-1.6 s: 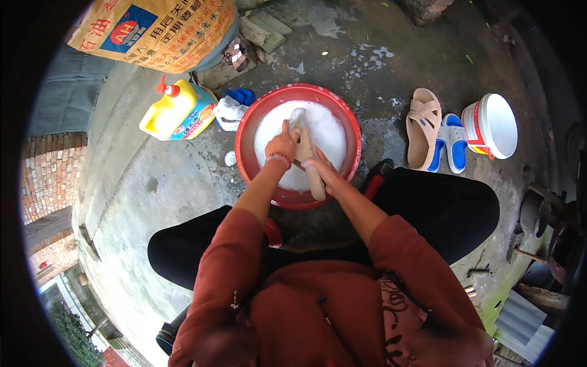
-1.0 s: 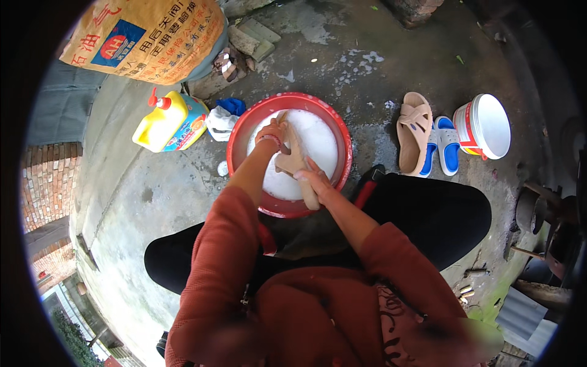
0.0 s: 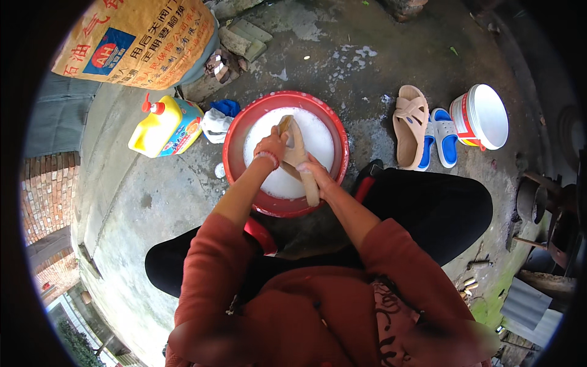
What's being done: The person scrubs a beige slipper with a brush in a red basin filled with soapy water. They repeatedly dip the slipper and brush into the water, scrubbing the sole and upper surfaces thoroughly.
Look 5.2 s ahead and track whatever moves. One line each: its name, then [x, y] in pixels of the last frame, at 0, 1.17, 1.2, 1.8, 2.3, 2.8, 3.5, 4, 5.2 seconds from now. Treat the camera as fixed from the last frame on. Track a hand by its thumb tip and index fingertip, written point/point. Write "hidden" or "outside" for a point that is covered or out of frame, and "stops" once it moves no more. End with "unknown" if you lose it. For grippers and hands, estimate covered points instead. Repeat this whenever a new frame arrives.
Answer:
beige cross-strap slipper: [300, 160] [296, 162] [292, 165] [297, 161] [297, 161] [296, 153] [291, 109] [286, 182] [305, 179]
wooden scrub brush: [284, 126] [290, 133] [281, 129] [286, 125] [280, 130] [268, 127] [256, 157] [250, 134] [284, 146]
left hand: [286, 133]/[275, 129] [287, 148]/[277, 135] [283, 143]/[273, 131] [289, 134]/[278, 126] [283, 138]/[270, 131] [270, 139]/[258, 131] [273, 156]/[263, 155] [250, 160]/[248, 136] [277, 166]/[274, 143]
right hand: [300, 168]/[305, 154] [293, 172]/[300, 154] [291, 174]/[298, 154] [295, 165]/[300, 150] [295, 164]/[299, 150] [298, 158]/[294, 144] [281, 154]/[298, 113] [297, 169]/[302, 153] [305, 155]/[311, 156]

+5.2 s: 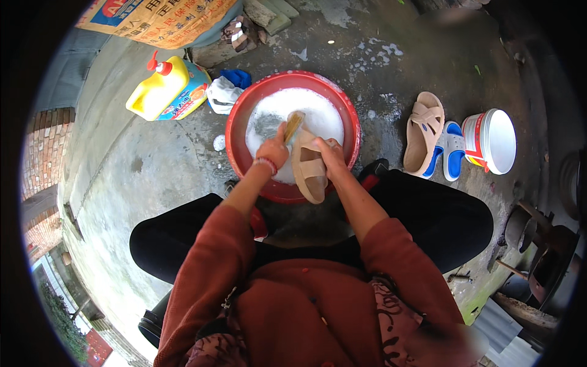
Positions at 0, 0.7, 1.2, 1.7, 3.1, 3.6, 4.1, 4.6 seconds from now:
beige cross-strap slipper: [308, 165] [302, 160] [310, 157] [311, 161] [308, 159] [314, 153] [306, 163] [306, 170]
wooden scrub brush: [292, 128] [283, 110] [296, 108] [300, 118] [290, 115] [300, 109] [305, 133] [304, 141]
left hand: [281, 147]/[282, 123] [277, 121]/[276, 106] [291, 126]/[290, 107] [285, 137]/[291, 115] [281, 136]/[279, 118] [291, 125]/[289, 109] [298, 151]/[292, 126] [290, 156]/[292, 142]
right hand: [313, 140]/[317, 143] [309, 142]/[316, 144] [320, 141]/[322, 143] [320, 137]/[319, 141] [320, 136]/[319, 140] [332, 134]/[332, 137] [303, 156]/[328, 130] [303, 161]/[322, 135]

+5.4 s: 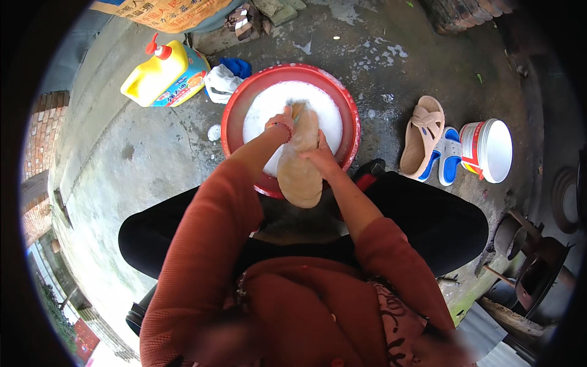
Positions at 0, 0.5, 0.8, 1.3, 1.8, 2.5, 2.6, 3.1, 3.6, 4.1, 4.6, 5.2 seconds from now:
beige cross-strap slipper: [301, 160] [300, 161] [301, 159] [301, 160] [303, 159] [299, 159] [300, 158] [296, 154] [302, 155] [302, 156] [302, 154] [321, 150]
wooden scrub brush: [296, 112] [294, 114] [291, 129] [291, 131] [293, 128] [279, 125] [283, 124] [280, 110] [293, 137] [292, 128] [285, 127] [309, 133]
left hand: [288, 125]/[287, 113] [285, 131]/[283, 120] [279, 144]/[277, 129] [280, 148]/[278, 136] [283, 143]/[281, 129] [279, 154]/[280, 150] [280, 149]/[280, 143] [275, 127]/[271, 119] [280, 158]/[279, 140] [279, 147]/[279, 131] [272, 146]/[272, 130] [289, 149]/[296, 131]
right hand: [303, 155]/[319, 130] [302, 154]/[317, 127] [303, 153]/[319, 127] [301, 155]/[316, 129] [303, 153]/[318, 128] [288, 144]/[304, 130] [282, 169]/[302, 133] [291, 172]/[302, 134] [297, 170]/[307, 134] [298, 166]/[307, 133] [301, 164]/[306, 132] [323, 153]/[319, 130]

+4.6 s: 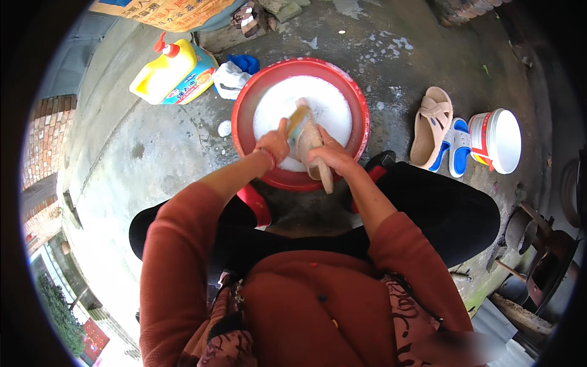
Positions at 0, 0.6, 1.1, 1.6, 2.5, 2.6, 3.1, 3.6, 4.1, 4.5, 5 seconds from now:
beige cross-strap slipper: [313, 147] [331, 143] [315, 143] [312, 146] [292, 103] [292, 96] [313, 116] [323, 122] [315, 127] [318, 126] [311, 136]
wooden scrub brush: [295, 121] [319, 126] [306, 111] [303, 119] [271, 60] [263, 71] [327, 120] [329, 95] [322, 75] [280, 100] [279, 110]
left hand: [283, 140]/[282, 124] [299, 142]/[306, 124] [293, 126]/[293, 110] [286, 134]/[288, 116] [277, 84]/[266, 71] [278, 93]/[268, 82] [307, 140]/[309, 118] [319, 121]/[310, 100] [309, 92]/[302, 84] [281, 118]/[271, 110] [285, 124]/[276, 121]
right hand: [312, 156]/[316, 126] [333, 145]/[329, 124] [316, 149]/[318, 122] [308, 154]/[316, 125] [303, 139]/[305, 100] [301, 138]/[307, 100] [311, 123]/[321, 106] [319, 120]/[330, 110] [317, 121]/[330, 108] [325, 124]/[338, 105] [322, 111]/[330, 105]

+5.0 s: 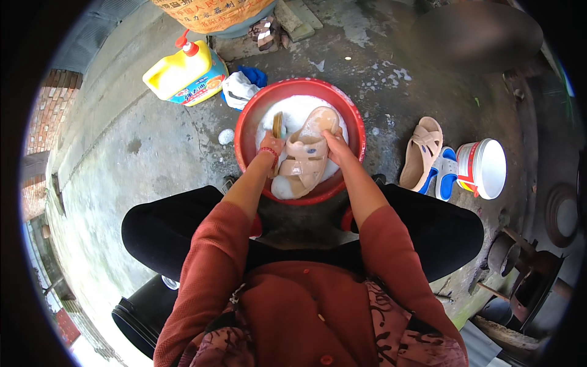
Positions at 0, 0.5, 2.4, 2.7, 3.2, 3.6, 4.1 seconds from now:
beige cross-strap slipper: [306, 154] [301, 162] [297, 166] [296, 156] [294, 144] [285, 150] [271, 146]
wooden scrub brush: [278, 126] [319, 114] [306, 131] [316, 123] [322, 126] [304, 114] [295, 126]
left hand: [282, 140]/[273, 137] [304, 128]/[299, 121] [304, 139]/[290, 148] [308, 144]/[290, 145] [305, 155]/[284, 139] [284, 169]/[268, 144] [244, 147]/[244, 137]
right hand: [320, 131]/[327, 126] [316, 127]/[325, 117] [315, 147]/[316, 139] [323, 130]/[324, 123] [321, 139]/[323, 131] [309, 128]/[311, 118] [305, 144]/[305, 135]

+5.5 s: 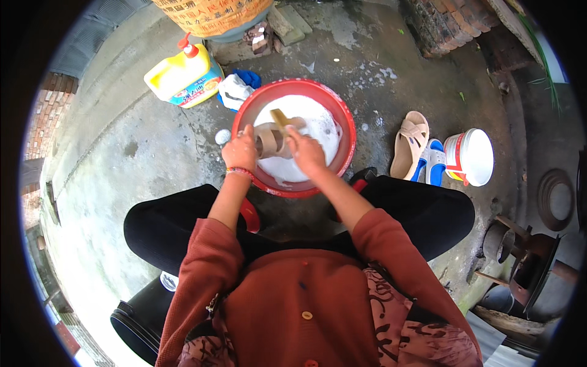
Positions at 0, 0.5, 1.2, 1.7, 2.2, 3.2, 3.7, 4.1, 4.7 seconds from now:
beige cross-strap slipper: [271, 140] [271, 137] [285, 130] [298, 130] [298, 134] [309, 136] [303, 139] stops
wooden scrub brush: [281, 121] [302, 116] [304, 104] [268, 140] [264, 140] [292, 147] stops
left hand: [250, 139]/[247, 135] [249, 138]/[244, 132] [261, 132]/[256, 125] [269, 151]/[269, 147] [275, 141]/[272, 138] [292, 158]/[277, 150] [291, 161]/[276, 154] [292, 154]/[277, 148] [293, 159]/[278, 154]
right hand: [292, 139]/[293, 129] [306, 133]/[306, 126] [311, 122]/[318, 109] [277, 159]/[282, 142] [292, 155]/[289, 153] [302, 154]/[299, 155] stops

